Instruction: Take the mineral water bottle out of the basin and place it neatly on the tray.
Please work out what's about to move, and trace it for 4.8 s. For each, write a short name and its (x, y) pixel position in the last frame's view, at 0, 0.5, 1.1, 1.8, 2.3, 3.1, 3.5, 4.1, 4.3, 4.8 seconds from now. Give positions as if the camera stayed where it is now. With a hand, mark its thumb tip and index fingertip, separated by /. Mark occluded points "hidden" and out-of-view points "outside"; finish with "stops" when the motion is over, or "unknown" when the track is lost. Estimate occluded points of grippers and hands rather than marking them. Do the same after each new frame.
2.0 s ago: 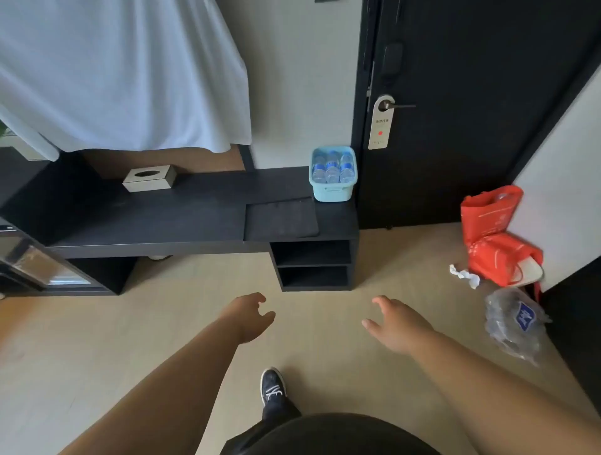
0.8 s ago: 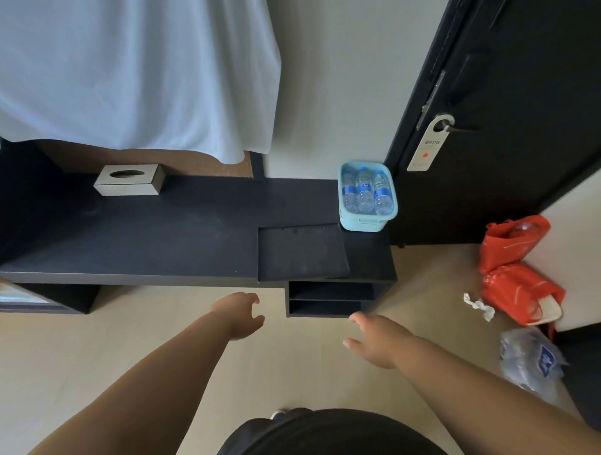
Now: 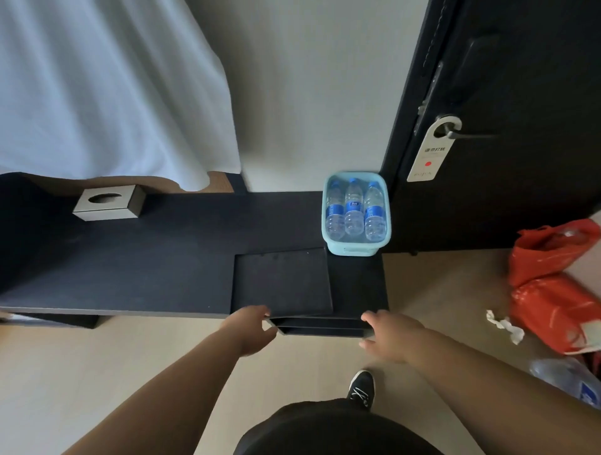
left hand: (274, 326)/(268, 311) (302, 310)/(292, 299) (311, 279)/(302, 271) (300, 239)/(294, 234) (316, 230)/(308, 227) (344, 192)/(334, 194) (345, 197)/(331, 197) (344, 196)/(332, 201) (348, 190)/(333, 198) (351, 187)/(338, 196)
right hand: (359, 339)/(364, 314) (392, 303)/(395, 285) (395, 280)/(398, 264) (369, 248)/(378, 237) (366, 238)/(372, 230) (354, 195)/(359, 192) (349, 195)/(354, 193) (345, 191)/(357, 197) (346, 184)/(358, 192) (346, 187)/(357, 199)

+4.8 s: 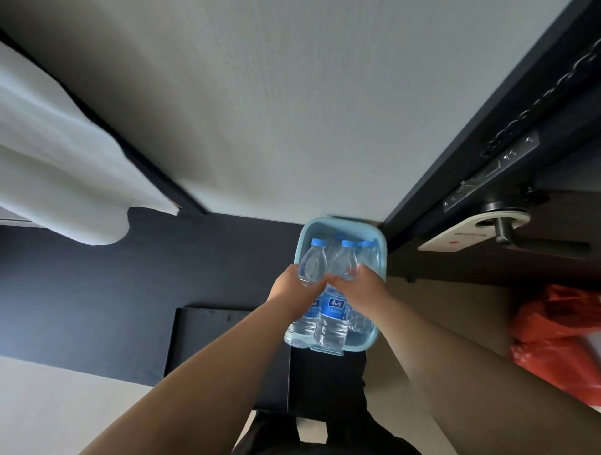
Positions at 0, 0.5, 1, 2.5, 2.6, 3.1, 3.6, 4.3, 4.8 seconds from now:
clear water bottle with blue cap: (308, 295) (242, 330) (179, 367) (175, 350) stops
clear water bottle with blue cap: (337, 297) (285, 332) (228, 361) (199, 354) (202, 349) stops
clear water bottle with blue cap: (364, 285) (364, 285) (364, 285) (364, 285) (364, 285) (364, 285) (364, 285) (364, 285) (348, 282)
left hand: (330, 275)/(312, 276) (257, 313)/(246, 311) (190, 348)/(177, 346) (182, 346)/(167, 342) (178, 349)/(164, 342) (190, 330)/(184, 330) (271, 313)/(263, 303) (320, 298)/(312, 296) (332, 292)/(306, 289)
right hand: (323, 272)/(340, 275) (260, 312)/(290, 309) (204, 344)/(231, 341) (204, 351)/(224, 341) (209, 353)/(228, 339) (241, 332)/(260, 318) (325, 321)/(341, 310) (364, 290)/(377, 285) (343, 287)/(359, 288)

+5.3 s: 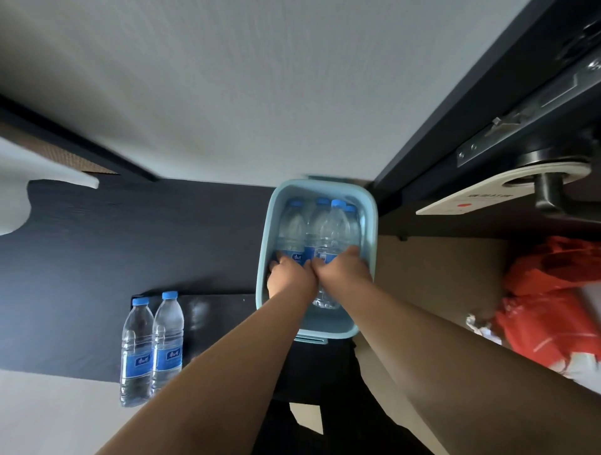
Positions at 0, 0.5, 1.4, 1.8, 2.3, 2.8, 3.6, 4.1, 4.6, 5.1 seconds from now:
clear water bottle with blue cap: (331, 254) (331, 254) (333, 263) (308, 270) (234, 303) (227, 339) (223, 340) (222, 347) stops
clear water bottle with blue cap: (291, 251) (292, 251) (300, 253) (259, 263) (175, 308) (187, 338) (195, 339) (190, 318) stops
left hand: (304, 260)/(280, 259) (301, 259)/(282, 264) (312, 265)/(289, 264) (274, 276)/(255, 275) (185, 321)/(168, 322) (191, 356)/(171, 347) (193, 348)/(179, 347) (162, 338)/(153, 338) (218, 312)/(209, 303) (297, 289)/(292, 272)
right hand: (315, 258)/(345, 255) (318, 258)/(345, 255) (314, 265)/(337, 255) (289, 276)/(318, 263) (213, 312)/(238, 302) (206, 350)/(230, 338) (208, 348)/(233, 341) (208, 331)/(226, 335) (278, 316)/(291, 296) (337, 291)/(343, 273)

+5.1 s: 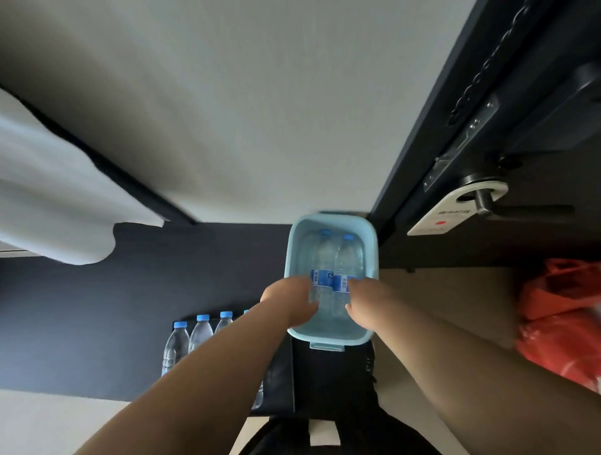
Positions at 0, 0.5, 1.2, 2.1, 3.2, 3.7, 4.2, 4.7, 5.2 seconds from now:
clear water bottle with blue cap: (323, 274) (323, 274) (320, 271) (312, 275) (218, 339) (228, 364) (236, 362) (239, 355) (240, 356)
clear water bottle with blue cap: (346, 279) (346, 279) (342, 272) (340, 277) (245, 341) (260, 363) (274, 356) (281, 354) (281, 354)
left hand: (315, 298)/(310, 286) (328, 281)/(317, 273) (328, 274)/(309, 271) (322, 280)/(303, 274) (222, 344)/(202, 336) (231, 368)/(213, 356) (241, 365)/(218, 358) (247, 359)/(222, 352) (247, 362)/(220, 358)
right hand: (348, 300)/(353, 287) (351, 300)/(351, 281) (335, 280)/(351, 268) (327, 281)/(347, 272) (228, 344)/(258, 331) (250, 371)/(270, 354) (265, 363)/(288, 347) (269, 359)/(299, 339) (272, 358)/(299, 345)

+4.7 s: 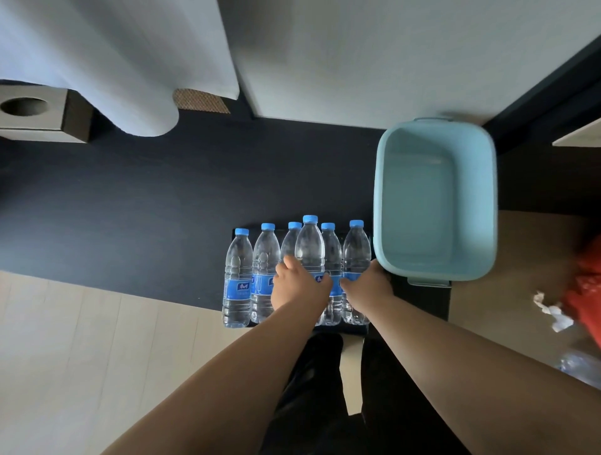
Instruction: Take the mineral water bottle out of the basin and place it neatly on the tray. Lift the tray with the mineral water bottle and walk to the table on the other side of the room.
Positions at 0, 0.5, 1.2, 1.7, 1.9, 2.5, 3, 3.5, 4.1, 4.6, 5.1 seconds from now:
black rectangular tray: (300, 281) (300, 281) (300, 281) (300, 281) (299, 280) (298, 277) (287, 266) (287, 266) (286, 274) stops
clear water bottle with blue cap: (238, 280) (238, 280) (238, 280) (238, 280) (239, 277) (236, 278) (219, 266) (223, 266) (222, 275) stops
clear water bottle with blue cap: (266, 275) (266, 275) (266, 275) (266, 275) (265, 275) (264, 271) (251, 257) (253, 259) (253, 266) stops
clear water bottle with blue cap: (330, 275) (330, 275) (330, 275) (330, 275) (326, 276) (323, 272) (309, 261) (308, 260) (305, 269) stops
clear water bottle with blue cap: (291, 265) (291, 265) (291, 265) (291, 265) (285, 275) (286, 270) (276, 256) (280, 258) (280, 266) stops
clear water bottle with blue cap: (310, 270) (311, 271) (312, 272) (312, 272) (311, 273) (305, 255) (261, 177) (261, 177) (261, 177) (261, 177) (259, 167)
clear water bottle with blue cap: (356, 274) (357, 274) (357, 275) (357, 275) (358, 275) (355, 269) (344, 258) (341, 259) (339, 267) stops
left hand: (323, 274)/(293, 265) (325, 277)/(289, 271) (261, 294)/(249, 281) (247, 286)/(233, 292) (251, 281)/(235, 289) (250, 269)/(230, 282) (235, 258)/(220, 262) (238, 259)/(222, 267) (242, 271)/(223, 277) (236, 238)/(224, 246) (259, 193)/(244, 185)
right hand: (343, 278)/(374, 261) (348, 276)/(375, 267) (356, 293)/(371, 283) (346, 291)/(364, 284) (343, 283)/(357, 283) (337, 268)/(363, 270) (329, 260)/(343, 254) (324, 259)/(346, 257) (330, 273)/(350, 273) (319, 238)/(347, 223) (285, 196)/(308, 183)

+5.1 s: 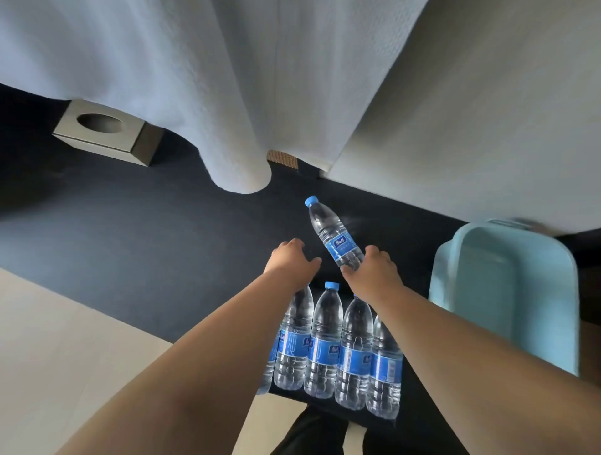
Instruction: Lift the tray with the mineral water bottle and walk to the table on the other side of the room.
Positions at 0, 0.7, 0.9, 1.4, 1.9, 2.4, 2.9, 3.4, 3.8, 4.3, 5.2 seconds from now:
black rectangular tray: (329, 351) (329, 351) (329, 351) (329, 351) (329, 351) (329, 351) (329, 351) (326, 349) (328, 350) (331, 370) (293, 382)
clear water bottle with blue cap: (268, 356) (268, 356) (268, 356) (268, 356) (268, 356) (268, 356) (268, 356) (268, 344) (270, 343) (267, 362) (133, 403)
clear water bottle with blue cap: (295, 337) (295, 337) (295, 337) (295, 337) (295, 337) (295, 337) (295, 337) (296, 332) (298, 332) (300, 350) (232, 347)
clear water bottle with blue cap: (356, 353) (356, 353) (356, 353) (356, 353) (356, 353) (356, 353) (356, 353) (352, 352) (356, 353) (361, 377) (344, 399)
clear water bottle with blue cap: (325, 342) (325, 342) (325, 342) (325, 342) (325, 342) (325, 342) (325, 342) (325, 341) (328, 340) (332, 361) (291, 364)
clear water bottle with blue cap: (338, 241) (344, 247) (363, 270) (387, 361) (380, 362) (378, 358) (378, 358) (379, 360) (382, 361) (388, 402) (397, 440)
clear water bottle with blue cap: (386, 362) (386, 362) (386, 362) (386, 362) (386, 362) (386, 362) (386, 362) (398, 359) (401, 363) (409, 387) (444, 411)
left hand: (317, 257)/(300, 242) (280, 308)/(267, 297) (275, 329)/(264, 331) (270, 361)/(265, 352) (285, 381)/(269, 361) (273, 374)/(260, 358) (272, 340)/(249, 337) (286, 310)/(251, 324) (285, 309)/(258, 319) (291, 331)/(260, 334) (220, 336)/(193, 315)
right hand: (343, 266)/(367, 255) (343, 268)/(362, 254) (354, 292)/(376, 283) (370, 379)/(390, 373) (365, 381)/(393, 374) (400, 385)/(420, 373) (405, 353)/(410, 367) (401, 342)/(376, 361) (415, 333)/(390, 343) (421, 366)/(388, 366) (444, 431)/(407, 358)

